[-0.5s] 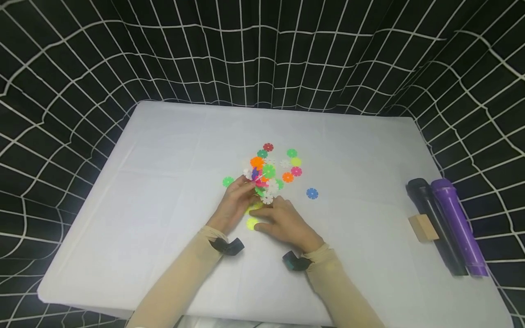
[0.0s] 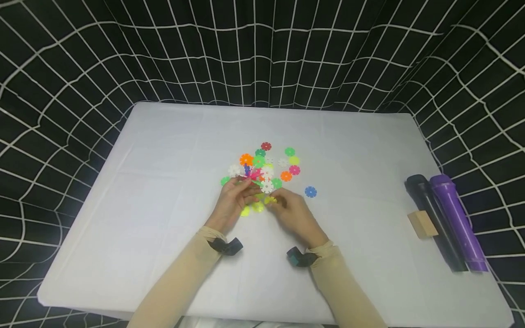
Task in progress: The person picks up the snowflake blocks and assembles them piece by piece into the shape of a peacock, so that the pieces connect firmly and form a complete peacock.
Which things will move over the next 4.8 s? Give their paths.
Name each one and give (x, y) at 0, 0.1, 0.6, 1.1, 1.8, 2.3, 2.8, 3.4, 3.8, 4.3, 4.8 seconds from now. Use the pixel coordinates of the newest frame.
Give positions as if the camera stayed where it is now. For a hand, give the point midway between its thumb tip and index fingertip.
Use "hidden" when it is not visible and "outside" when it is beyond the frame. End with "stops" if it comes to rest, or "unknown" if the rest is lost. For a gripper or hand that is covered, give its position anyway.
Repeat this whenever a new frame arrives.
yellow snowflake block: (269, 200) (278, 190) (277, 186) (275, 187) (276, 190) (275, 191) (276, 191) (279, 195) stops
yellow snowflake block: (258, 207) (258, 207) (258, 207) (258, 207) (258, 207) (261, 204) (285, 186) (282, 187) (279, 189) stops
right hand: (273, 203) (279, 195) (280, 190) (279, 189) (264, 205) (267, 203) (289, 188) (287, 188) (284, 191) (315, 180) (317, 191)

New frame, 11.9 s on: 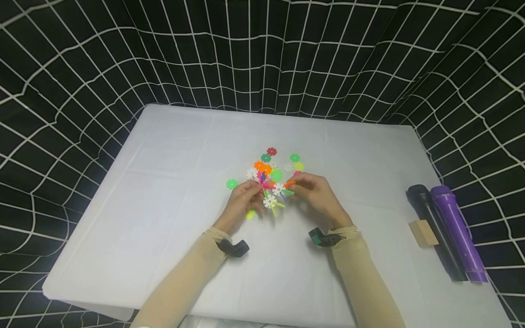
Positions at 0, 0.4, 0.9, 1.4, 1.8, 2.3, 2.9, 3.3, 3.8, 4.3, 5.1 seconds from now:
yellow snowflake block: (280, 205) (277, 205) (272, 206) stops
blue snowflake block: (282, 197) (280, 198) (276, 199) stops
green snowflake block: (289, 192) (286, 195) (282, 195) (279, 191) (278, 191) (279, 193) (279, 194) (280, 195) hidden hidden (280, 194)
orange snowflake block: (290, 184) (287, 186) (282, 187) stops
pink snowflake block: (298, 174) (298, 174) (298, 174) (298, 174) (297, 175) (296, 173) (284, 168) stops
left hand: (266, 190) (266, 190) (263, 187) stops
right hand: (293, 188) (291, 189) (286, 190) (302, 172) (308, 172) (299, 174) (289, 170) (286, 172) (286, 174) (285, 173) (281, 188)

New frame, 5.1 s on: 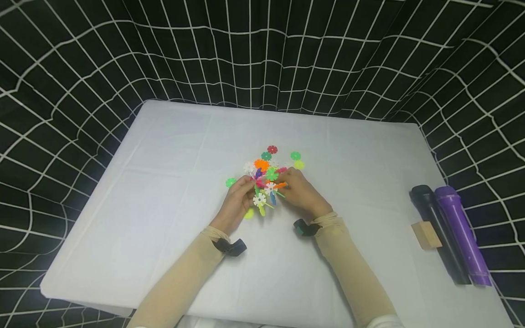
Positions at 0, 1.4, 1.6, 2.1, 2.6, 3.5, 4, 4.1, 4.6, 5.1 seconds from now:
blue snowflake block: (273, 199) (271, 194) (272, 195) (272, 196) (270, 199) (267, 196) (267, 201) (267, 201) (265, 206) (265, 207)
orange snowflake block: (281, 186) (277, 182) (278, 182) (280, 183) (278, 186) (275, 185) (276, 188) (277, 188) (277, 196) (276, 197)
orange snowflake block: hidden (283, 172) (280, 171) (279, 172) (277, 171) (275, 175) (275, 178) (276, 178) (280, 185) (280, 187)
right hand: (282, 187) (286, 176) (284, 176) (282, 176) (282, 176) (279, 185) (274, 194) (275, 192) (293, 166) (288, 171)

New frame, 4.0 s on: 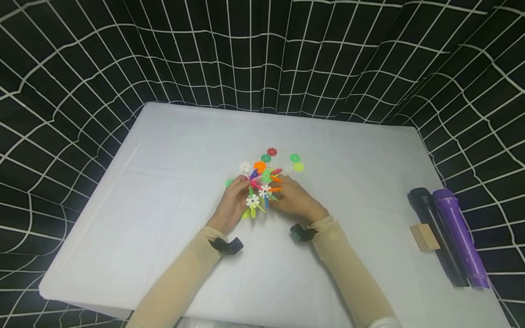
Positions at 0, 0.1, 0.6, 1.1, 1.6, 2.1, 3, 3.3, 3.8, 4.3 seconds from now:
blue snowflake block: (267, 202) (267, 202) (265, 207) (264, 208) (261, 207) (256, 208) (255, 211) stops
orange snowflake block: (276, 190) (276, 190) (276, 197) (276, 199) (274, 197) (270, 199) (270, 204) (271, 205) (268, 204) (265, 205)
pink snowflake block: (276, 171) (276, 171) (282, 180) (282, 182) (282, 186) (277, 189) (278, 196) (278, 197) (277, 192) (274, 193)
orange snowflake block: (275, 179) (276, 180) (280, 187) (280, 189) (278, 193) (273, 194) (272, 200) (273, 201) (271, 198) (267, 199)
yellow snowflake block: hidden hidden (282, 168) (279, 173) (277, 176) (276, 181) (278, 186) (278, 188) (275, 184) (271, 186)
right hand: (273, 196) (274, 194) (292, 168) (287, 173) (285, 177) (283, 182) (286, 189) (286, 190) (282, 185) (279, 188)

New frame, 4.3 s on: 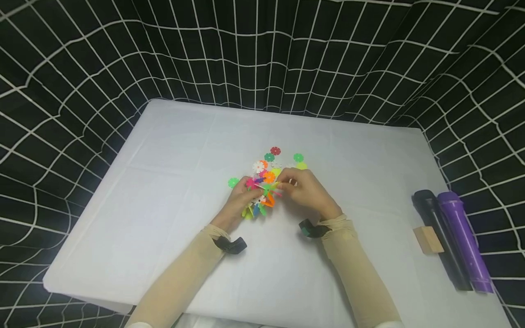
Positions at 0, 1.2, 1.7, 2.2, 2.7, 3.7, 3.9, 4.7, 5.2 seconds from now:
yellow snowflake block: (302, 166) hidden (298, 179) (287, 175) (283, 172) (277, 172) stops
yellow snowflake block: (276, 171) (276, 171) (276, 171) (276, 171) hidden hidden hidden (281, 185) (284, 187)
left hand: (267, 186) (261, 176) (261, 176) (261, 176) (266, 179) (266, 180) (266, 180) (258, 180) (258, 180)
right hand: (282, 187) (302, 173) (304, 177) (295, 175) (291, 174) (285, 175) (287, 173) (287, 183) (290, 190)

